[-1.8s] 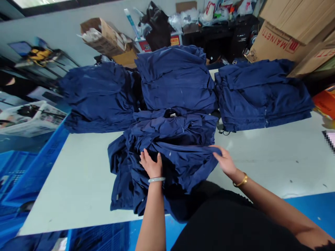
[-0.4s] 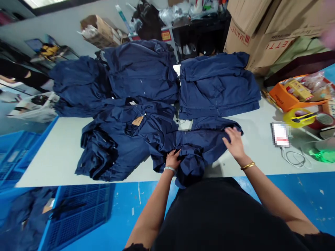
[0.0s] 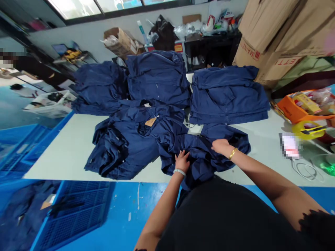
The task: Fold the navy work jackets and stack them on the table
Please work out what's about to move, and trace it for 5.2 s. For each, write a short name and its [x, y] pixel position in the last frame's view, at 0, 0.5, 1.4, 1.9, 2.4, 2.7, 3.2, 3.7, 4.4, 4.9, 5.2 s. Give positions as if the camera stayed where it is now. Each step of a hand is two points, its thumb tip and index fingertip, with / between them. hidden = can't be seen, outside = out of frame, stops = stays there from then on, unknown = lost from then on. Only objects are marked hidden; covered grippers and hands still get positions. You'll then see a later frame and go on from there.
navy work jacket: [202, 150] [204, 153] [224, 149] [223, 148] [224, 151] [224, 152] [241, 161] [253, 127] [219, 120] [220, 124] [218, 126]
left hand: [188, 161]/[189, 152] [192, 177]/[195, 171] [191, 122]/[194, 119] [205, 157]/[200, 163] [198, 155]/[198, 153] [193, 146]/[195, 141] [191, 142]/[194, 130] unknown
right hand: [210, 148]/[212, 148] [185, 148]/[178, 146] [250, 152]/[248, 152] [236, 148]/[241, 140] [242, 151]/[242, 149] [256, 153]/[254, 153] [323, 195]/[316, 183] outside [230, 151]/[231, 141] [249, 154]/[249, 146] [248, 157]/[246, 151]

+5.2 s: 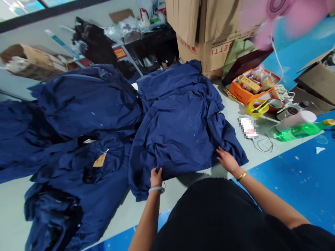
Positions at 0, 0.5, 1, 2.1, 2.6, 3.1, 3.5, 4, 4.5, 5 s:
navy work jacket: [182, 136] [182, 139] [182, 140] [190, 151] [196, 151] [192, 152] [189, 151] [192, 154] [192, 153] [186, 149]
left hand: [161, 168]/[159, 166] [158, 174]/[158, 174] unknown
right hand: [218, 157]/[215, 150] [234, 142]/[238, 138] [226, 146]/[228, 144] [238, 150]/[241, 147] [219, 164]/[220, 154] [194, 165]/[191, 158] [179, 171]/[178, 171] [205, 154]/[201, 156] [217, 150]/[218, 148] [212, 138]/[213, 137]

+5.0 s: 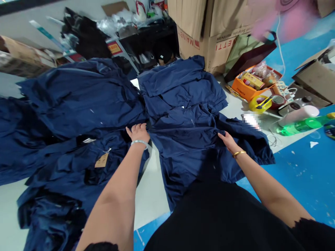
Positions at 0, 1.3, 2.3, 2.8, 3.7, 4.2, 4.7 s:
left hand: [150, 131]/[146, 126] [192, 156]/[186, 147] [174, 151]/[186, 151] [183, 161]/[177, 159] [186, 149]/[181, 140] [182, 138]/[176, 131] [179, 122]/[168, 119]
right hand: [218, 134]/[219, 133] [253, 136]/[252, 140] [217, 148]/[215, 142] [218, 121]/[211, 119] [215, 132]/[211, 126] [191, 108]/[190, 106] [196, 123]/[193, 125]

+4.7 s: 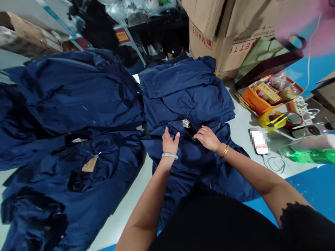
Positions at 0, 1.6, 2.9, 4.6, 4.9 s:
navy work jacket: [193, 159] [193, 163] [195, 160] [180, 100] [181, 96]
right hand: [197, 137]/[193, 139] [193, 138]/[191, 137] [222, 137]/[221, 134] [201, 57]/[205, 59] [194, 72]/[197, 61]

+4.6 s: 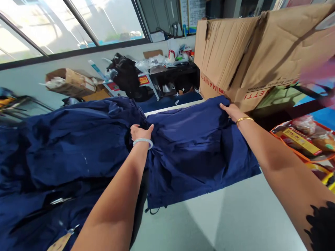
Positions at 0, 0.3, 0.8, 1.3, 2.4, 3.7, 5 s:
navy work jacket: [196, 150] [198, 147] [203, 147] [204, 158] stops
navy work jacket with hang tag: [52, 227] [52, 227] [52, 227] [52, 227] outside outside outside
left hand: [154, 127]/[140, 124] [182, 135]/[176, 125] [182, 135]/[179, 127] [149, 230]/[139, 216] unknown
right hand: [218, 103]/[222, 104] [211, 118]/[214, 107] [210, 122]/[211, 115] [191, 237]/[184, 222] outside outside [272, 237]/[271, 239]

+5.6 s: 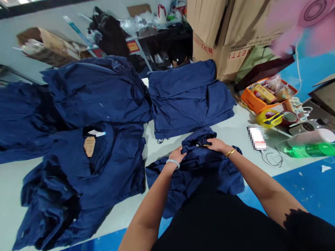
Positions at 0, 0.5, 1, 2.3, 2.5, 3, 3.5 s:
navy work jacket with hang tag: [196, 171] [191, 154] [193, 157] [201, 159] [198, 159] [199, 158] [199, 149]
left hand: [186, 152]/[184, 148] [171, 132]/[163, 122] [175, 168]/[169, 161] [172, 165]/[167, 159] [163, 154]/[161, 149] [171, 143]/[168, 140] [171, 128]/[168, 118]
right hand: [207, 145]/[207, 145] [202, 112]/[199, 103] [216, 168]/[214, 159] [217, 155]/[217, 153] [218, 136]/[217, 135] [213, 129]/[213, 127] [214, 117]/[215, 108]

